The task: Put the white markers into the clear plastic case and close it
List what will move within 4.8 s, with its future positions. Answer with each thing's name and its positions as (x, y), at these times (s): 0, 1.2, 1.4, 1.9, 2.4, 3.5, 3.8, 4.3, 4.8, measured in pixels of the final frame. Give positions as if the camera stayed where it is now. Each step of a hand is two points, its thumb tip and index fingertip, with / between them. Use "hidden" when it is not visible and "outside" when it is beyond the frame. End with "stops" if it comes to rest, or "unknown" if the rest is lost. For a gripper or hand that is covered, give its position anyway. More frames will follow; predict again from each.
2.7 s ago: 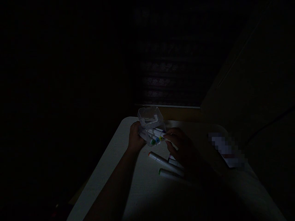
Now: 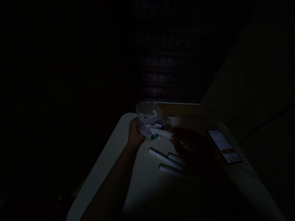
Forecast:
white marker with lilac cap: (162, 133) (152, 131) (152, 131) (152, 131) (152, 131) hidden hidden hidden (154, 131)
white marker with pink cap: hidden (186, 146) (185, 146) (184, 136) (182, 136) (162, 138) (159, 138) (158, 137) (152, 133)
right hand: (175, 141)/(170, 140) (185, 145)/(182, 141) (186, 146)/(184, 145) (183, 136)/(179, 135) (193, 137)/(189, 131) (168, 144)/(163, 140) (165, 145)/(160, 141) (167, 143)/(166, 145) (167, 144)/(156, 138)

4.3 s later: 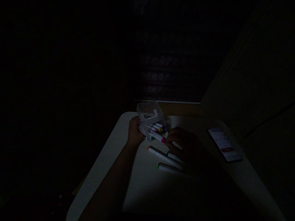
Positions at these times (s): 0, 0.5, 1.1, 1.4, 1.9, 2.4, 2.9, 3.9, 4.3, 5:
white marker with pink cap: (157, 136) (151, 132) (149, 130) stops
white marker with dark green cap: (175, 157) (175, 157) (176, 157) (176, 157) (177, 136) (180, 126) (163, 126) (158, 124) stops
white marker with orange cap: (165, 157) (165, 157) (165, 157) (165, 157) (165, 157) (165, 157) (165, 157) (163, 163) (157, 177) (167, 155)
white marker with green cap: (175, 170) (175, 170) (175, 170) (175, 170) (175, 170) (175, 170) (175, 170) (175, 170) (174, 192) (173, 160)
right hand: (166, 142)/(165, 144) (166, 143)/(156, 136) (164, 144)/(156, 136) (173, 151)/(169, 146) (179, 142)/(174, 137) (193, 135)/(189, 127) (173, 132)/(166, 131) (171, 159)/(172, 156) (161, 177)/(162, 160) (172, 155)/(169, 154)

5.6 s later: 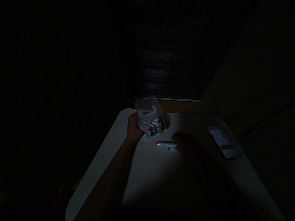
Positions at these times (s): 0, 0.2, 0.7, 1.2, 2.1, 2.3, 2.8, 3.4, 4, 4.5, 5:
white marker with orange cap: (172, 145) (171, 144) (187, 134) (172, 126) (153, 123) (153, 123) (154, 123) (153, 123) (156, 122) (158, 121) (158, 121)
white marker with green cap: (175, 149) (177, 150) (177, 150) (177, 150) (176, 150) (174, 153) (170, 149) (184, 132) (163, 127) (161, 127) (159, 126)
right hand: (177, 146)/(174, 144) (177, 145)/(174, 143) (179, 138)/(178, 132) (171, 130)/(170, 121) (174, 153)/(171, 146) (177, 155)/(173, 149) (172, 151)/(170, 149) (191, 134)/(186, 126) (170, 133)/(165, 125) (164, 132)/(158, 125) (167, 132)/(163, 132)

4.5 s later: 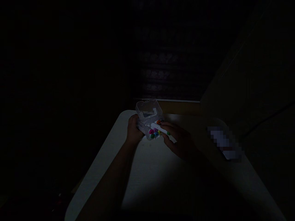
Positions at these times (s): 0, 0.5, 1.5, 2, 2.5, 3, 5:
white marker with green cap: (161, 129) (159, 128) (154, 125) (153, 124) (152, 124) hidden hidden
white marker with red cap: hidden hidden (164, 137) (179, 130) (178, 137) (164, 133) hidden
right hand: (164, 134)/(159, 127) (168, 134)/(164, 134) (169, 138)/(167, 137) (180, 129)/(178, 128) (196, 141)/(192, 135) (171, 142)/(171, 136) (173, 126)/(172, 117)

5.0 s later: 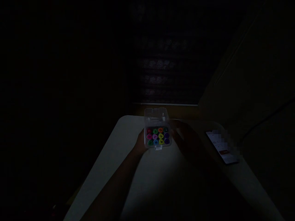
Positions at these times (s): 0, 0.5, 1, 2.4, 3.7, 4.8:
right hand: (172, 131)/(171, 123) (177, 123)/(177, 113) (183, 122)/(174, 116) (168, 134)/(164, 125) (167, 133)/(163, 125) (169, 135)/(165, 122)

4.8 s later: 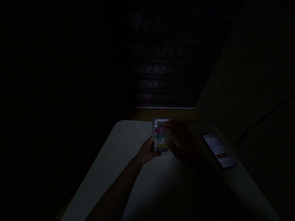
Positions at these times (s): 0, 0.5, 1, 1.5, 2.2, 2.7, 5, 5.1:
right hand: (167, 140)/(163, 128) (171, 138)/(167, 125) (170, 141)/(167, 126) (166, 143)/(165, 125) (167, 140)/(166, 126) (179, 131)/(178, 125) (177, 129)/(179, 123) (176, 126)/(178, 119)

